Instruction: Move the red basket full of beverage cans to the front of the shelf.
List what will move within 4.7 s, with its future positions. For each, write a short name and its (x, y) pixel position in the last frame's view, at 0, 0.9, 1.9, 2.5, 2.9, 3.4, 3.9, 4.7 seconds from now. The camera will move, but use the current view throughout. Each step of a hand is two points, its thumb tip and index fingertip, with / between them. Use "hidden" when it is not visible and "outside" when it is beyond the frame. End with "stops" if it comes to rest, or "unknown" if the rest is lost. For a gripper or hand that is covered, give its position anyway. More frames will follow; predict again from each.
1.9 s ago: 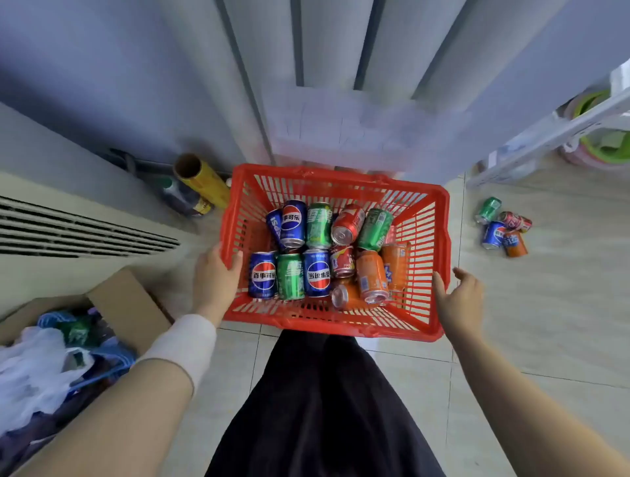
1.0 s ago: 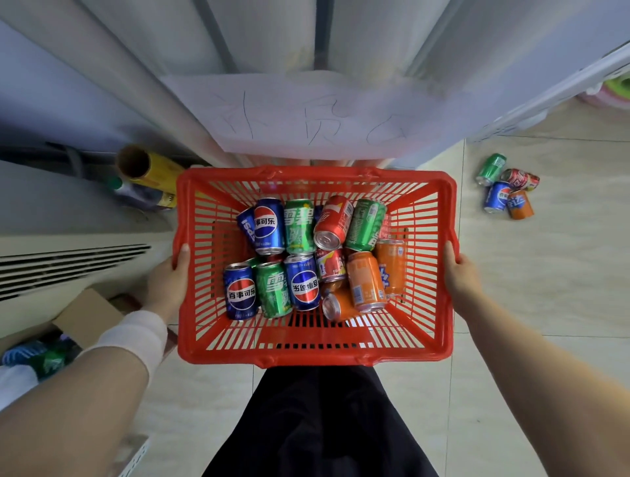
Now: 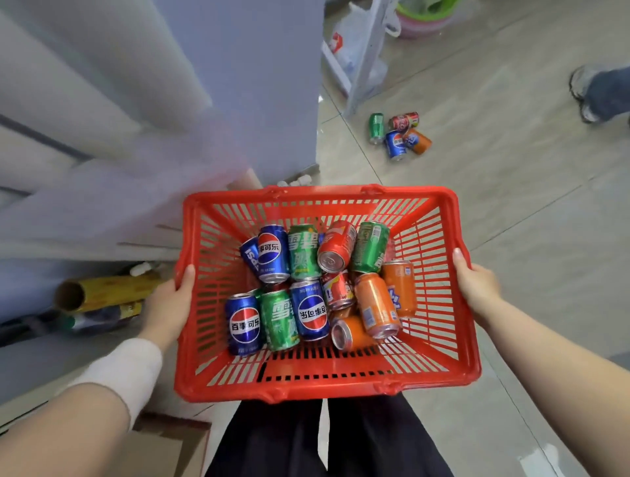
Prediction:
red plastic basket: (325, 293) (563, 193) outside (617, 6) (553, 33) (504, 49) (483, 57) (479, 64)
left hand: (192, 260)/(201, 278) (477, 101)/(457, 134) outside/(572, 9) outside/(532, 19) (486, 46)/(496, 56) (447, 60)/(442, 81) (430, 73)/(424, 91) (457, 66)/(439, 78)
right hand: (455, 247)/(443, 270) outside outside outside outside/(598, 4) (545, 3)/(545, 22) (527, 11)/(526, 28) (520, 44)/(530, 37)

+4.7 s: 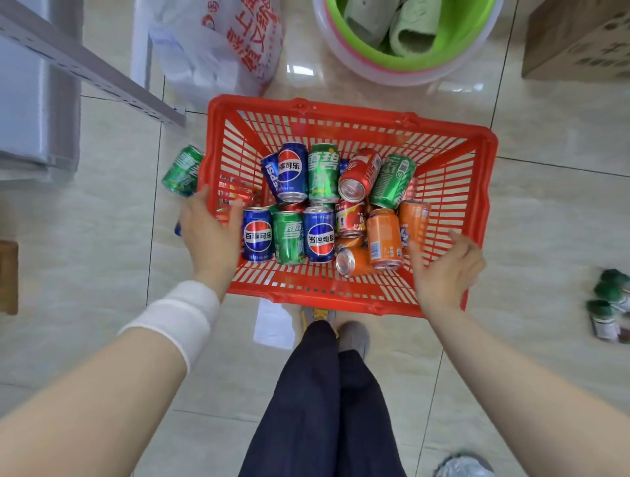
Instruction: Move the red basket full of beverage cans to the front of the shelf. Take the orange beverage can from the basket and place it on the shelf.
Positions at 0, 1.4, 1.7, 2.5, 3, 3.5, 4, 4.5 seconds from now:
orange Fanta can: (384, 238) (411, 228) (435, 239) hidden hidden hidden hidden hidden
orange Fanta can: (353, 261) (372, 257) (370, 256) hidden hidden hidden hidden hidden
left hand: (237, 195)/(212, 187) (362, 267)/(347, 243) (375, 275)/(353, 263) unknown
right hand: (412, 240)/(452, 238) (415, 221)/(406, 235) (443, 240)/(428, 242) unknown

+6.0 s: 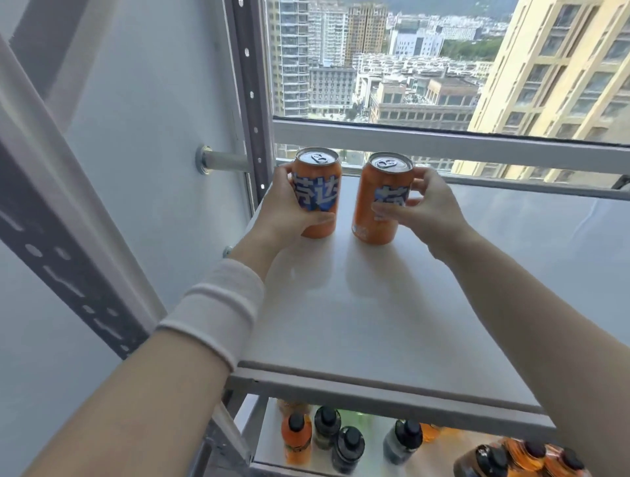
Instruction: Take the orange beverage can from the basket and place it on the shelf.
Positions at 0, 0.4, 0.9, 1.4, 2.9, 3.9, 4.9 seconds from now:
orange Fanta can: (382, 199) (366, 173) (369, 173) (372, 177) (370, 179) (370, 179) hidden
orange Fanta can: (316, 193) (319, 171) (327, 170) (330, 173) (329, 175) (329, 175) hidden
left hand: (331, 219)/(303, 171) (333, 193)/(308, 153) (338, 191)/(316, 150) (340, 194)/(321, 155) (344, 222)/(302, 176) outside outside
right hand: (373, 208)/(397, 173) (358, 178)/(378, 151) (357, 180)/(382, 150) (362, 183)/(386, 153) (398, 222)/(457, 177) outside outside

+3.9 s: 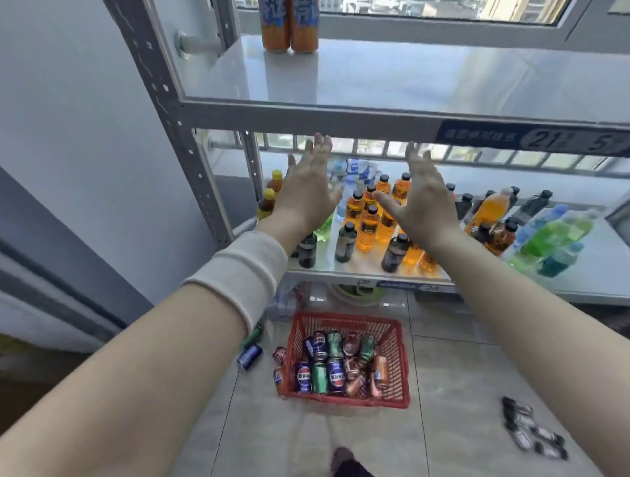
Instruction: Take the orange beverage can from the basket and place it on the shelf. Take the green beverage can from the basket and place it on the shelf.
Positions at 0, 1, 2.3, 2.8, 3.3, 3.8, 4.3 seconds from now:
green Sprite can: (320, 378) (320, 378) (321, 385) (320, 371) (331, 360) (366, 328) (376, 241)
green Sprite can: (335, 344) (335, 344) (333, 342) (333, 337) (358, 341) (402, 307) (421, 230)
left hand: (340, 183)/(325, 134) (340, 339)/(333, 315) (328, 376)/(314, 363) (326, 375)/(317, 354) (336, 357)/(324, 342) (369, 319)/(357, 300) (383, 224)/(369, 217)
right hand: (376, 190)/(412, 142) (386, 354)/(406, 328) (325, 336)/(339, 333) (327, 340)/(335, 328) (355, 347)/(358, 333) (399, 307)/(390, 301) (411, 218)/(408, 218)

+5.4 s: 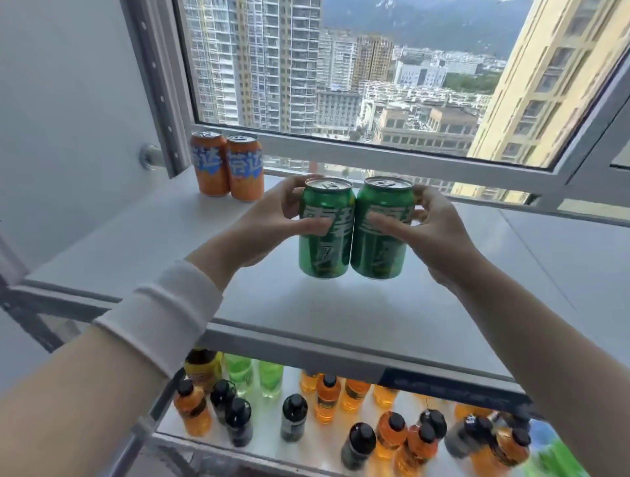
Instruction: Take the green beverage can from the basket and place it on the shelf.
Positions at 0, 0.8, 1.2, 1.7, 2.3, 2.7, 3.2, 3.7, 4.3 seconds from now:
green Sprite can: (326, 227) (310, 208) (307, 200) (290, 172) (281, 170) (279, 171) stops
green Sprite can: (382, 227) (354, 211) (349, 201) (332, 174) (315, 172) (311, 173) stops
left hand: (331, 230)/(327, 189) (320, 208)/(322, 151) (316, 202)/(322, 165) (296, 171)/(301, 144) (283, 166)/(295, 141) (279, 168)/(294, 141) (278, 171)/(293, 143) stops
right hand: (368, 218)/(391, 186) (342, 212)/(360, 170) (340, 200)/(355, 171) (323, 171)/(338, 148) (305, 166)/(323, 145) (300, 165)/(320, 145) stops

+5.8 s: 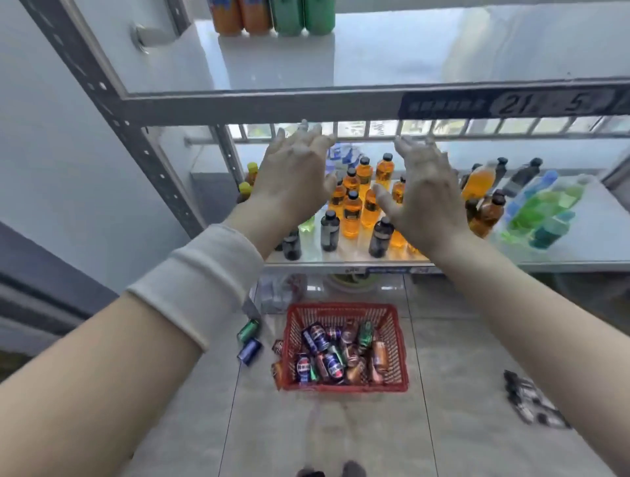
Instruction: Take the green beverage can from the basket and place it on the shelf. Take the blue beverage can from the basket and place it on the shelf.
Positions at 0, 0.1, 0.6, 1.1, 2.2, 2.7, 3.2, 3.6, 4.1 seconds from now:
blue Pepsi can: (303, 368) (303, 368) (303, 368) (303, 368) (303, 371) (314, 360) (314, 343) (303, 310) (354, 284)
blue Pepsi can: (334, 365) (334, 365) (334, 365) (334, 365) (336, 367) (345, 358) (363, 340) (373, 321) (426, 275)
left hand: (336, 167)/(332, 126) (330, 201)/(325, 164) (297, 324)/(294, 299) (306, 375)/(300, 365) (311, 367)/(308, 354) (318, 359)/(313, 345) (315, 341)/(309, 321) (301, 302)/(290, 277) (355, 260)/(343, 251)
right hand: (374, 185)/(400, 141) (373, 219)/(397, 180) (355, 350)/(375, 321) (344, 370)/(362, 355) (331, 376)/(343, 370) (338, 362)/(352, 353) (357, 347)/(370, 329) (373, 326)/(391, 300) (433, 251)/(425, 249)

